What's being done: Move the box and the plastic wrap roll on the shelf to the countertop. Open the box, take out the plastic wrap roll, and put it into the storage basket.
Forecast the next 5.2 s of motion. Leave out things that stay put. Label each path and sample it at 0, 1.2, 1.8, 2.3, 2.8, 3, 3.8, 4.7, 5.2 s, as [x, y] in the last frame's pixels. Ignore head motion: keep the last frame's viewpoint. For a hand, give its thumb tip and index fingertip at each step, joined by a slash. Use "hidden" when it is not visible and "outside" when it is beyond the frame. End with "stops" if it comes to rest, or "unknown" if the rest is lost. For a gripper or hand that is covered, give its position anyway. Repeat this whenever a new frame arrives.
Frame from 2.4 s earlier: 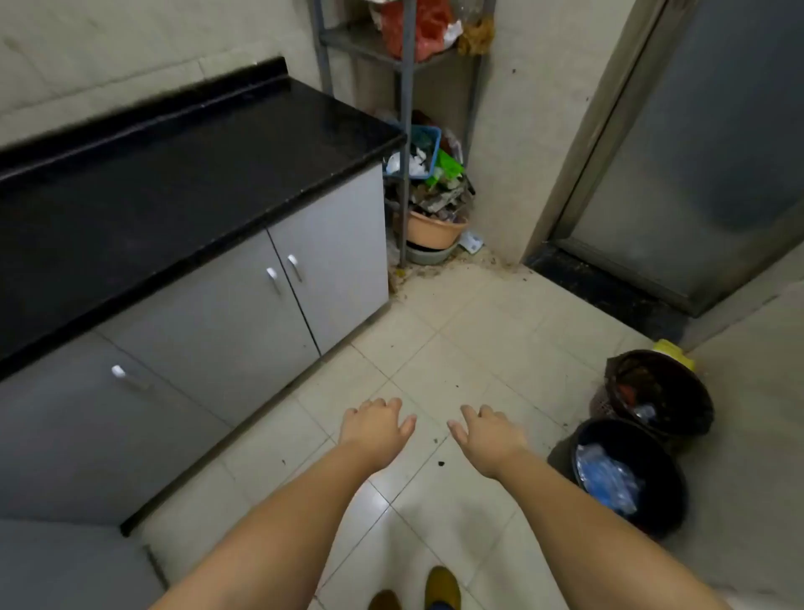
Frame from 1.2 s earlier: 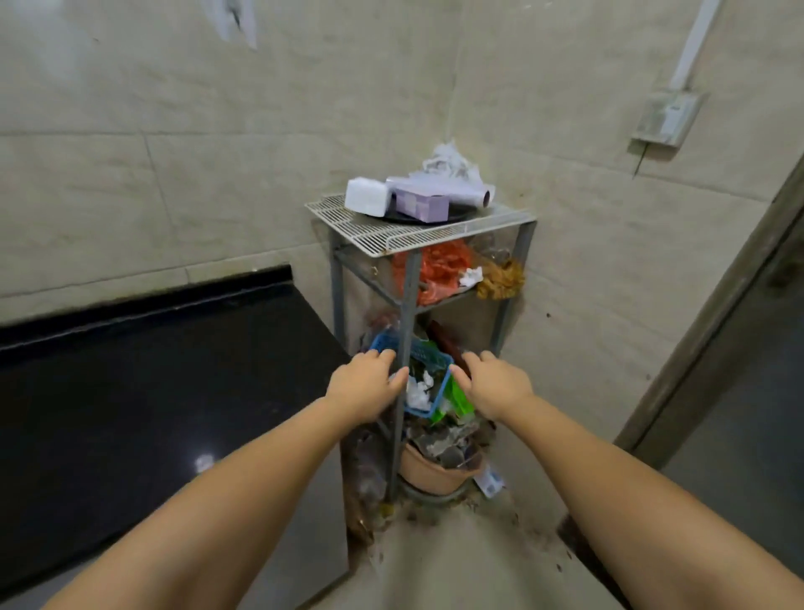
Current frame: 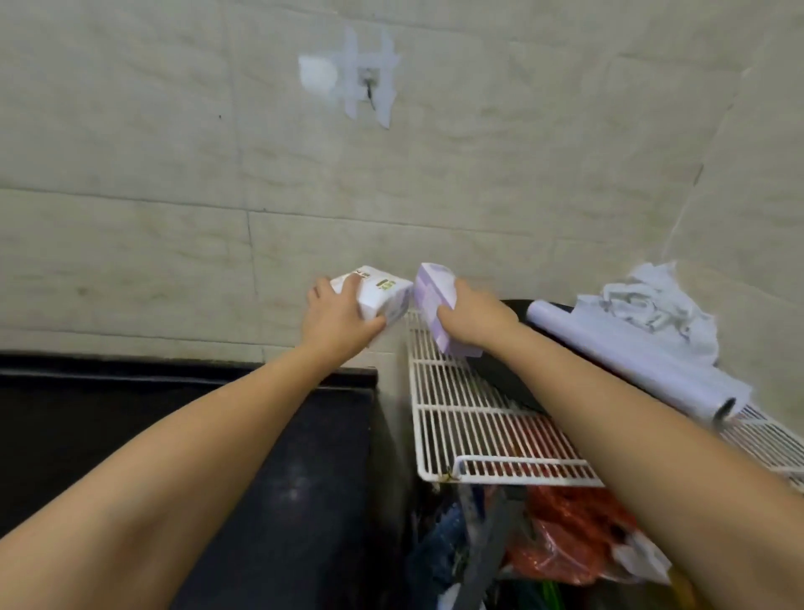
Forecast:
white tissue box: [374, 293] [39, 536] [39, 536] [39, 536] [39, 536] [39, 536] [39, 536] hidden hidden
purple and white carton: [442, 308] [235, 503] [235, 503] [235, 503] [235, 503] [225, 524] outside outside outside
thick plastic wrap roll: [634, 360] [634, 360] [629, 352] [603, 321] [319, 342] [279, 442] [65, 474] outside outside
printed paper wrapper: hidden hidden hidden [575, 303] [321, 341] [284, 441] [73, 473] outside outside
left hand: [381, 313]/[356, 280] [307, 376]/[306, 368] [526, 370]/[519, 373] [521, 372]/[520, 374] [277, 413]/[286, 415] [236, 479]/[201, 479] outside outside outside
right hand: [443, 308]/[454, 291] [378, 361]/[389, 377] [603, 370]/[607, 324] [583, 330]/[600, 313] [297, 333]/[305, 334] [259, 435]/[290, 426] [43, 469]/[95, 455] outside outside

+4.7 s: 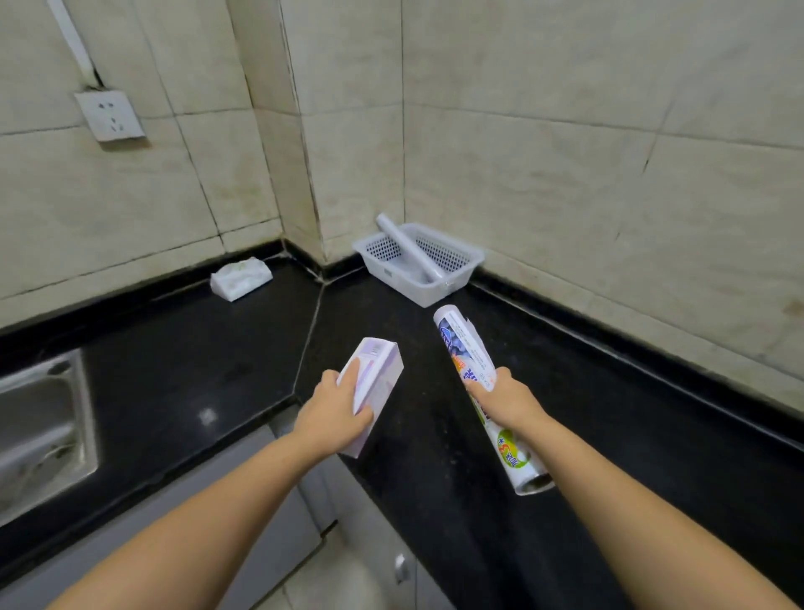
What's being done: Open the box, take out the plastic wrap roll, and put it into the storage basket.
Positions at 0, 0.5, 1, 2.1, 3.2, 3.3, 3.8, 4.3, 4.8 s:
purple and white carton: [371, 392] [391, 331] [383, 329] [399, 262] [413, 264] [413, 262] [407, 251] [405, 251] [373, 320]
thick plastic wrap roll: [490, 400] [466, 365] [464, 365] [473, 392] stops
printed paper wrapper: [490, 400] [470, 371] [467, 369] [469, 394] stops
left hand: [369, 402]/[356, 355] [381, 347]/[394, 313] [407, 339]/[413, 310] [425, 285]/[443, 256] [421, 278]/[440, 245] [421, 280]/[441, 247] [423, 269]/[436, 232] [424, 268]/[431, 232] [388, 323]/[400, 298]
right hand: [468, 379]/[492, 383] [452, 346]/[475, 348] [444, 349]/[474, 344] [430, 275]/[431, 256] [444, 273]/[444, 251] [451, 256]/[443, 258] [439, 259]/[434, 256] [433, 260]/[430, 264] [456, 294]/[458, 304]

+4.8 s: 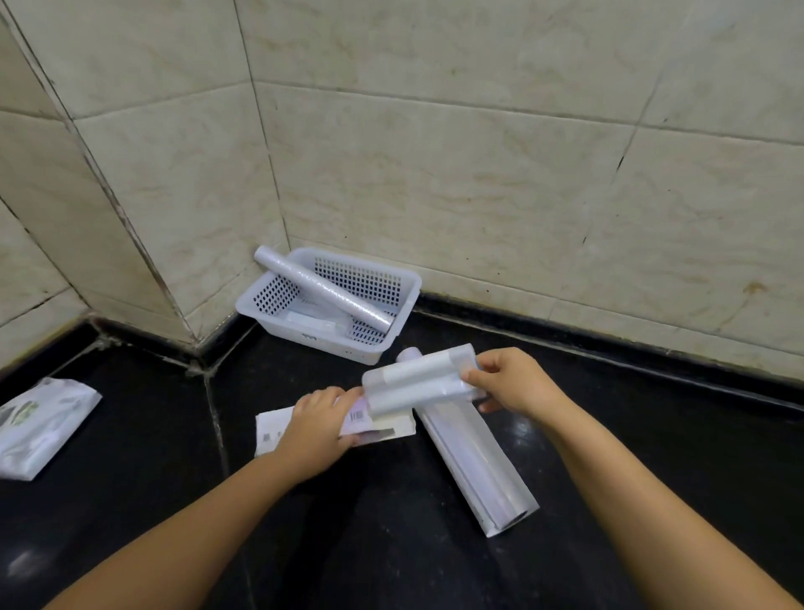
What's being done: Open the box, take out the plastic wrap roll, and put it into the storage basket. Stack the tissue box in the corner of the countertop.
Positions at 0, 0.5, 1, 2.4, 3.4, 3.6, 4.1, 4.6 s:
purple and white carton: [329, 425] [335, 474] stops
thick plastic wrap roll: [467, 447] [467, 447] [467, 447] [448, 310] [309, 300] stops
short clear plastic roll: [421, 380] [379, 364] [313, 297] [310, 321] stops
left hand: [364, 431]/[361, 384] [350, 353]/[348, 340] [301, 342]/[288, 317] [382, 381]/[397, 365] [324, 335]/[315, 327] [419, 324]/[416, 312] outside/[796, 507] outside
right hand: [463, 372]/[466, 384] [408, 364]/[420, 345] [332, 290]/[330, 294] [433, 312]/[444, 290] [361, 293]/[371, 265] [478, 312]/[491, 289] outside outside

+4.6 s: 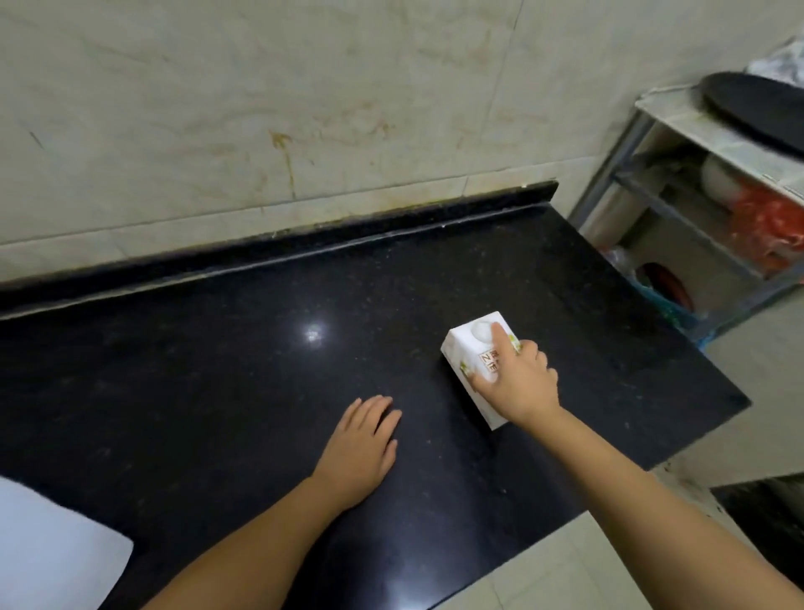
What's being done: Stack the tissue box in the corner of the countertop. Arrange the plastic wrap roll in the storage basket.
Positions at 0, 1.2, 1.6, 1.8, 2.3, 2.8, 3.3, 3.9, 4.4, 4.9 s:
white tissue box: [485, 365] outside outside outside outside outside stops
right hand: [471, 369]/[498, 323] outside outside outside outside unknown

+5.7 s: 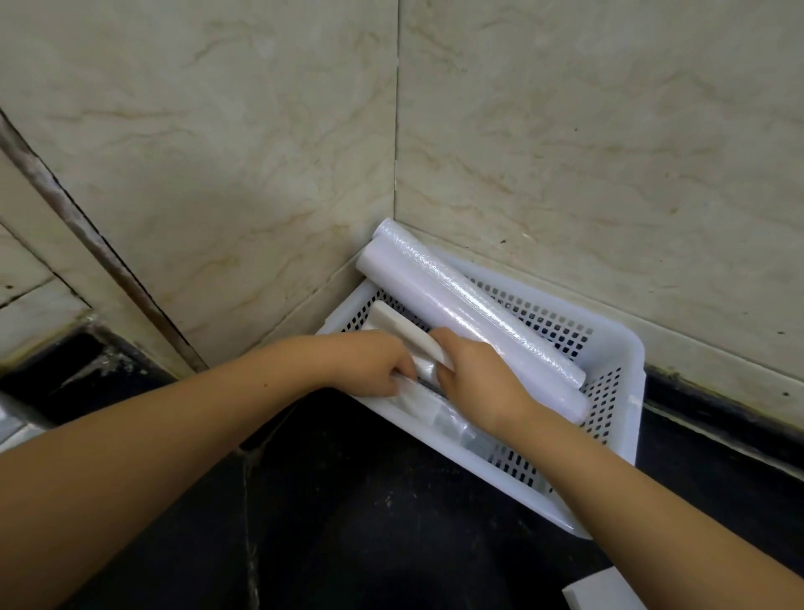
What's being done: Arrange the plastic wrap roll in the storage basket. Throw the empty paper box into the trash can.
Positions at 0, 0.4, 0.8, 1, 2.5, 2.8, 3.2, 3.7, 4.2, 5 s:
thick plastic wrap roll: [467, 330] [467, 330] [467, 330] [466, 315] [478, 281] [492, 299] [492, 299] [492, 299] hidden hidden
printed paper wrapper: [603, 592] [603, 592] [603, 592] [603, 592] [603, 592] [603, 592] outside outside hidden hidden
short clear plastic roll: [415, 346] [422, 381] [438, 378] [440, 396] [440, 396] [440, 396] [440, 396] [440, 396] hidden hidden
thin plastic wrap roll: [480, 302] [480, 302] [480, 302] [480, 302] [473, 328] [471, 330] [471, 330] [471, 330] hidden hidden
left hand: [395, 380]/[392, 392] [396, 381]/[420, 337] [407, 372]/[420, 337] [413, 309]/[421, 325] [471, 365]/[485, 311] [550, 476]/[567, 404] outside outside unknown
right hand: [440, 362]/[424, 344] [414, 360]/[426, 368] [462, 350]/[452, 321] [473, 363]/[484, 312] [540, 332]/[544, 274] [668, 414]/[660, 336] outside unknown

